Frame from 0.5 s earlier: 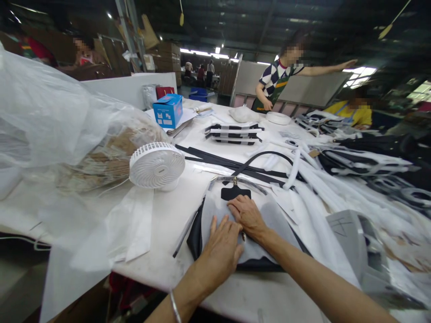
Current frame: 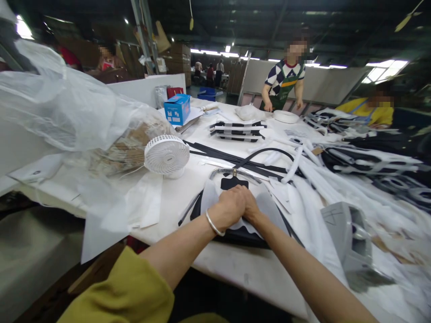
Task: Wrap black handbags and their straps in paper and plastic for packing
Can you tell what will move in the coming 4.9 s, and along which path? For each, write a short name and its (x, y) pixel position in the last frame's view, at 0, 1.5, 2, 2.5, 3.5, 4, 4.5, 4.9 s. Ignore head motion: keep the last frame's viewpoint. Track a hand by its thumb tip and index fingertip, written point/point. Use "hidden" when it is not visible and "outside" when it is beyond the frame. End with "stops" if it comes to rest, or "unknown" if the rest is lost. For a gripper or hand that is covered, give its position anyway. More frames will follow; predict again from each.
black handbag with white paper cover: (237, 214) (232, 200) (236, 197) (229, 200) (238, 216) stops
right hand: (232, 196)/(229, 196) (233, 185)/(239, 190) (232, 186)/(235, 191) (238, 183)/(239, 186) (238, 189)/(236, 185) (234, 197)/(233, 196) (239, 203)/(234, 199) (243, 209)/(237, 204)

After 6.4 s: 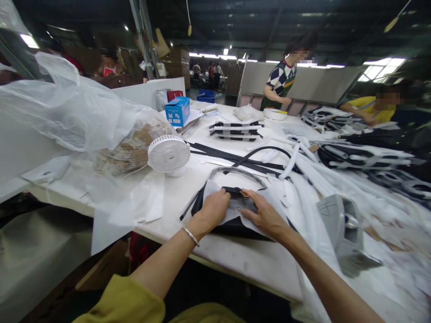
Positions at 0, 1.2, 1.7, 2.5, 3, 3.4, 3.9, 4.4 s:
left hand: (227, 201)/(229, 203) (233, 205)/(221, 192) (231, 201)/(220, 192) (227, 192)/(220, 187) (234, 201)/(237, 195) (237, 203)/(231, 193) (236, 196)/(224, 192) (232, 191)/(224, 191)
right hand: (243, 210)/(240, 192) (243, 202)/(244, 192) (240, 198)/(242, 193) (239, 196)/(247, 195) (239, 196)/(247, 196) (238, 198)/(236, 196) (232, 190)/(235, 196) (232, 187)/(236, 193)

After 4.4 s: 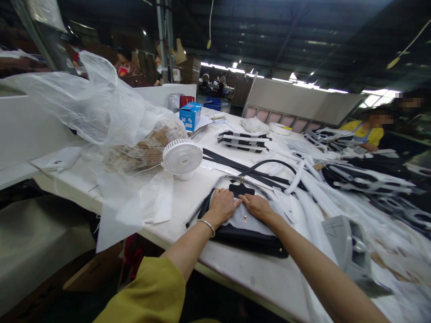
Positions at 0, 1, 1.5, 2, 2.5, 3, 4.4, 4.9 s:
black handbag with white paper cover: (243, 221) (244, 219) (245, 219) (244, 221) (243, 221) (244, 224) (246, 229) (250, 224)
left hand: (241, 200)/(232, 199) (246, 213)/(242, 209) (246, 214)/(242, 208) (242, 213)/(242, 210) (230, 206)/(228, 211) (248, 254)/(253, 236) (238, 253)/(250, 244) (238, 204)/(240, 199)
right hand: (240, 196)/(242, 202) (241, 190)/(244, 180) (243, 184)/(242, 183) (248, 207)/(247, 203) (249, 228)/(244, 226) (249, 228)/(243, 214) (249, 234)/(246, 239) (259, 211)/(257, 208)

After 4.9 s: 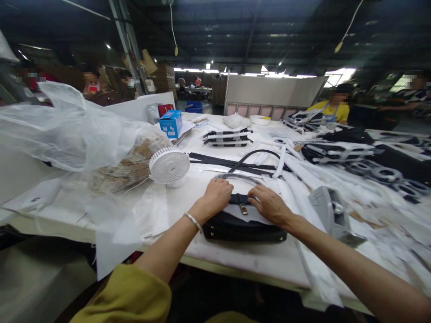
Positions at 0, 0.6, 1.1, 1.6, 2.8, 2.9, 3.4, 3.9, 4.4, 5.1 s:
black handbag with white paper cover: (244, 214) (244, 229) (247, 224) (240, 216) (245, 220) (245, 220) (246, 218) (244, 214) (244, 208) (244, 218)
left hand: (230, 198)/(231, 193) (215, 210)/(217, 208) (217, 194)/(220, 193) (212, 195)/(224, 190) (218, 179)/(218, 180) (218, 175)/(220, 174) (221, 189)/(215, 188) (226, 193)/(231, 174) (225, 198)/(218, 178) (230, 243)/(234, 210)
right hand: (250, 200)/(248, 198) (260, 221)/(250, 204) (265, 209)/(262, 199) (265, 204)/(263, 199) (267, 195)/(262, 193) (268, 193)/(262, 192) (265, 187)/(263, 189) (257, 210)/(257, 184) (257, 200)/(255, 178) (264, 243)/(247, 209)

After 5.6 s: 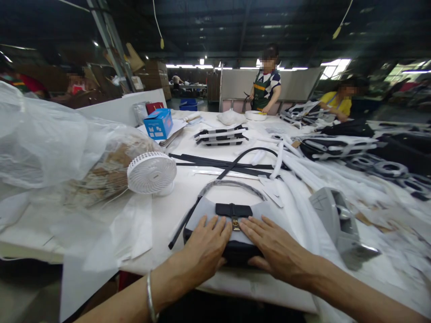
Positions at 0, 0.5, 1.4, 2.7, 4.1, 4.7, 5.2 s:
black handbag with white paper cover: (234, 230) (234, 226) (231, 225) (229, 218) (229, 221) (231, 224) (228, 218)
white foam roll: (302, 208) (302, 208) (302, 208) (316, 290) (225, 249) (230, 254) (228, 233)
left hand: (225, 255)/(234, 225) (212, 240)/(224, 224) (228, 245)/(237, 224) (231, 241)/(240, 222) (226, 250)/(238, 233) (230, 248)/(239, 233) (220, 236)/(231, 225)
right hand: (252, 260)/(238, 227) (254, 240)/(235, 228) (246, 247)/(231, 234) (313, 255)/(306, 253) (260, 238)/(244, 229) (253, 251)/(241, 233) (241, 239)/(231, 220)

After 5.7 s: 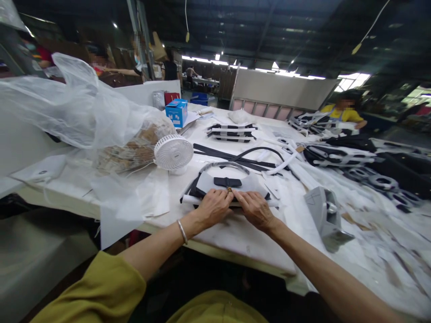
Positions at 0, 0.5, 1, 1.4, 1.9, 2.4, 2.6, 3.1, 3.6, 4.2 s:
black handbag with white paper cover: (229, 190) (229, 192) (231, 184) (230, 189) (227, 188) (225, 189) (225, 188) (225, 187) (222, 168) (233, 183)
white foam roll: (229, 202) (229, 207) (228, 189) (224, 194) (222, 198) (222, 196) (222, 196) (221, 196) (224, 172) (233, 190)
translucent white paper strip: (296, 229) (296, 229) (296, 229) (296, 229) (296, 229) (296, 229) (297, 230) (301, 226) (253, 214) (253, 227)
left hand: (230, 207)/(233, 193) (229, 209)/(232, 202) (230, 189)/(235, 181) (229, 192)/(236, 187) (225, 195)/(233, 190) (220, 195)/(229, 192) (219, 195)/(229, 191) (216, 195)/(227, 189) (210, 179)/(212, 171) (224, 190)/(233, 181)
right hand: (243, 201)/(232, 190) (240, 207)/(232, 200) (240, 195)/(236, 187) (247, 195)/(238, 185) (242, 198)/(235, 191) (292, 217)/(286, 207) (289, 219)/(281, 214) (297, 207)/(296, 209) (246, 220)/(244, 222) (237, 205)/(234, 196)

